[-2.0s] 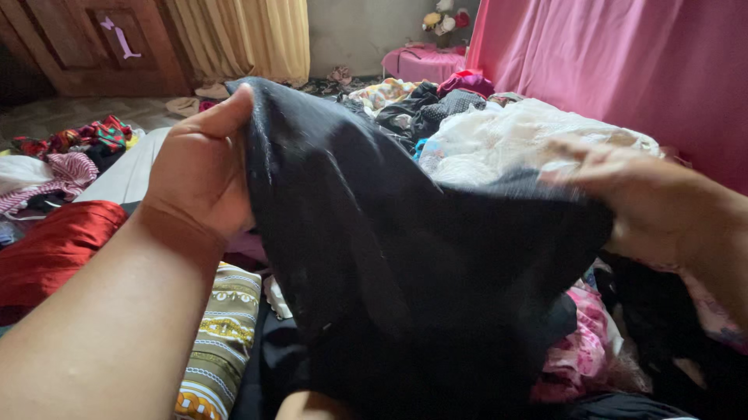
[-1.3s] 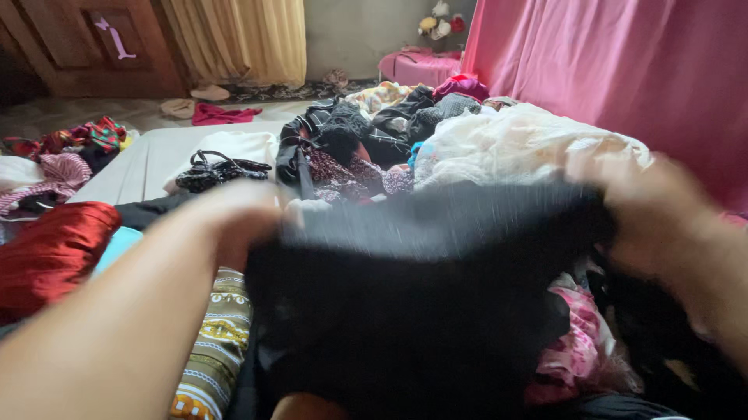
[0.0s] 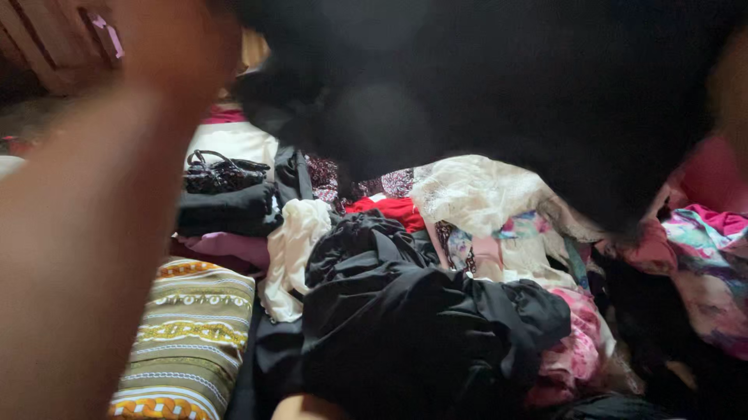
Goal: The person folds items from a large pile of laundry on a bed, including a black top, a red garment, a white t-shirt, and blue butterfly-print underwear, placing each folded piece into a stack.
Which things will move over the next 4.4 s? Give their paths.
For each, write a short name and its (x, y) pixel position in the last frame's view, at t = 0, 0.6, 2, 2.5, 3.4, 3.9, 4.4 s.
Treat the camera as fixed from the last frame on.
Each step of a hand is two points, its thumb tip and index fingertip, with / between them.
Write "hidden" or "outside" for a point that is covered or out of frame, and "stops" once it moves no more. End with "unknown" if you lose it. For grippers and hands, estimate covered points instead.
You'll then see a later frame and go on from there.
black glittery top: (479, 82) (438, 292) (462, 286) (438, 249) (383, 287) (374, 306) (377, 310)
left hand: (230, 39)/(223, 18) (260, 224)/(283, 224) (284, 192)/(301, 201) (166, 147)/(200, 149) (147, 299)/(82, 335) (105, 356)/(66, 378) (92, 348)/(79, 372)
right hand: (676, 168)/(664, 154) (632, 287)/(623, 288) (643, 185)/(621, 204) (629, 223)/(619, 226) (562, 247)/(555, 260) (614, 310)/(620, 297) (632, 314)/(622, 302)

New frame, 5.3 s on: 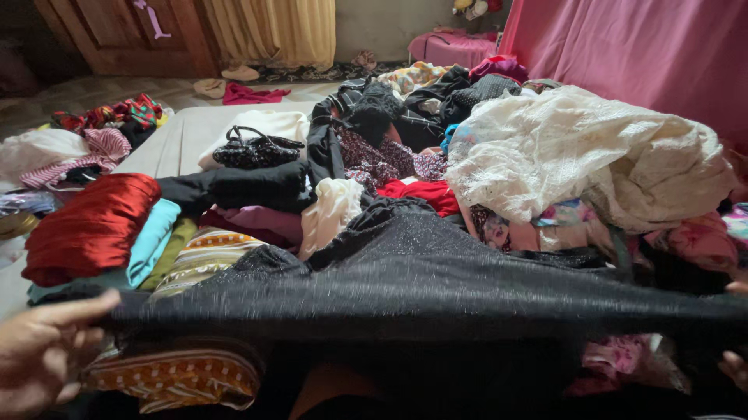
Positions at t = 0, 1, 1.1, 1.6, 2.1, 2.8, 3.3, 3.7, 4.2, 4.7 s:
black glittery top: (409, 297) (435, 311) (440, 309) (453, 312) (452, 308) (467, 328) (471, 322) (494, 307) (488, 307) (475, 319)
left hand: (115, 302)/(132, 325) (306, 250)/(299, 243) (314, 253)/(300, 237) (328, 278)/(310, 274) (317, 229)/(308, 229) (252, 327)/(254, 299) (298, 317)/(319, 306) (347, 271)/(360, 257) (388, 300)/(373, 297) (311, 380)/(339, 334)
right hand: (696, 324)/(689, 307) (550, 257)/(523, 237) (551, 272)/(525, 249) (557, 254)/(569, 229) (580, 258)/(593, 243) (697, 340)/(669, 322) (616, 330)/(606, 358) (675, 200)/(665, 215) (583, 177)/(578, 197) (580, 184)/(568, 203)

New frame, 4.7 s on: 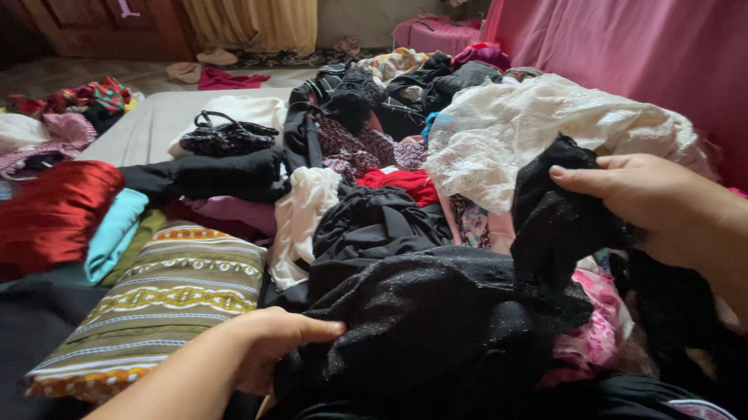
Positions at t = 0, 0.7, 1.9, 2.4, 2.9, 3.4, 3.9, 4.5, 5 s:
black glittery top: (450, 315) (385, 306) (427, 290) (429, 292) (432, 276) (439, 286) (368, 281) (381, 250) (335, 237)
left hand: (274, 384)/(307, 334) (323, 222)/(360, 261) (347, 290)/(369, 305) (343, 291)/(366, 300) (336, 268)/(369, 287) (337, 273)/(365, 285) (338, 257)/(382, 275) (332, 225)/(388, 242) (280, 197)/(357, 217)
right hand: (559, 174)/(546, 194) (362, 253)/(352, 243) (531, 307)/(522, 258) (576, 306)/(543, 290) (553, 223)/(538, 224) (555, 253)/(534, 252) (388, 265)/(375, 234) (417, 209)/(399, 229) (381, 215)/(361, 225)

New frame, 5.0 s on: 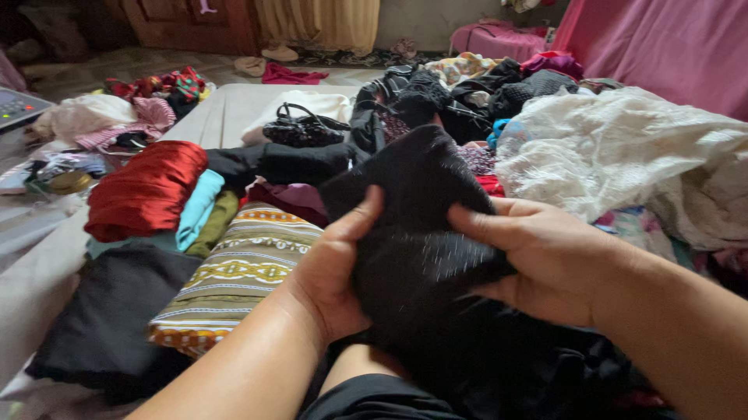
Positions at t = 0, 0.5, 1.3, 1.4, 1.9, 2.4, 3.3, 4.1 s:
black glittery top: (415, 228) (379, 196) (425, 197) (411, 171) (307, 148) (328, 136) (362, 85) (365, 97)
left hand: (371, 183)/(442, 210) (308, 167)/(388, 170) (387, 165)/(422, 182) (371, 148)/(404, 158) (295, 146)/(300, 149) (313, 135)/(327, 133) (334, 77)/(359, 76) (344, 95)/(364, 97)
right hand: (466, 210)/(441, 219) (453, 227)/(440, 257) (436, 146)/(419, 177) (442, 124)/(423, 151) (404, 123)/(394, 134) (391, 119)/(388, 119) (382, 43)/(362, 73) (371, 82)/(364, 63)

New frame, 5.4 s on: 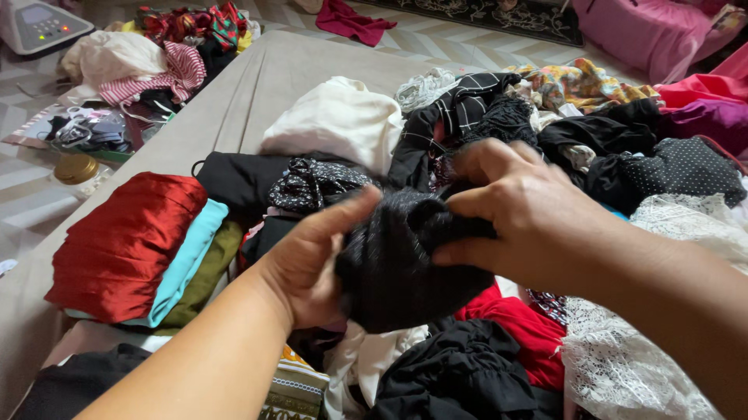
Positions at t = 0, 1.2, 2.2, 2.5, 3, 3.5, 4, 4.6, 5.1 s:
black glittery top: (409, 257) (406, 226) (354, 236) (306, 225) (294, 235) (337, 251) stops
red long-sleeved garment: (518, 329) (518, 329) (518, 329) (518, 329) (518, 329) (518, 329) (518, 329) (584, 361) outside
left hand: (368, 191)/(420, 219) (383, 170)/(430, 194) (350, 203)/(370, 207) (318, 186)/(308, 196) (332, 214)/(326, 171) (360, 245)/(338, 186) (460, 386)/(465, 357) (497, 376)/(492, 316) (722, 151)/(700, 180)
right hand: (443, 261)/(435, 226) (442, 180)/(433, 211) (440, 213)/(422, 222) (407, 207)/(409, 202) (378, 222)/(391, 212) (508, 323)/(509, 299) (540, 398)/(565, 354) (529, 358)/(524, 358) outside/(704, 174)

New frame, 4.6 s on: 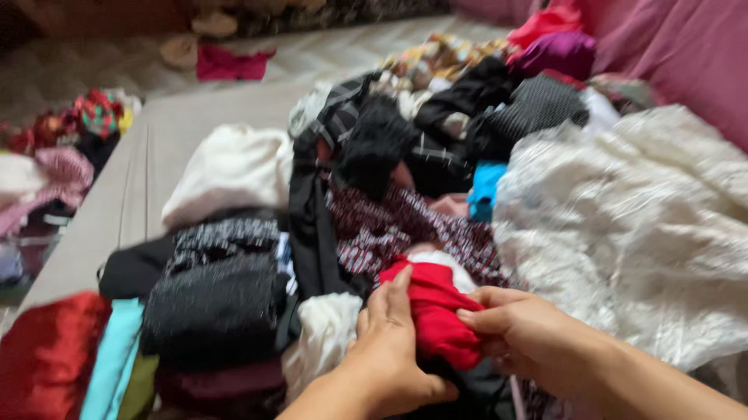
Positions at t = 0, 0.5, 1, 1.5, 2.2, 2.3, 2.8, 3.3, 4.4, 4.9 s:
red long-sleeved garment: (438, 309) (485, 145) (497, 125) (544, 148) (556, 85) (540, 70) (555, 52) (563, 61) (519, 92) (540, 188)
left hand: (433, 344)/(419, 290) (494, 87)/(502, 114) (477, 17)/(521, 30) outside outside outside outside outside outside outside/(624, 26)
right hand: (465, 316)/(463, 317) (530, 111)/(511, 106) (675, 10)/(619, 32) (661, 29)/(593, 38) outside outside outside outside (617, 11)/(566, 11) outside

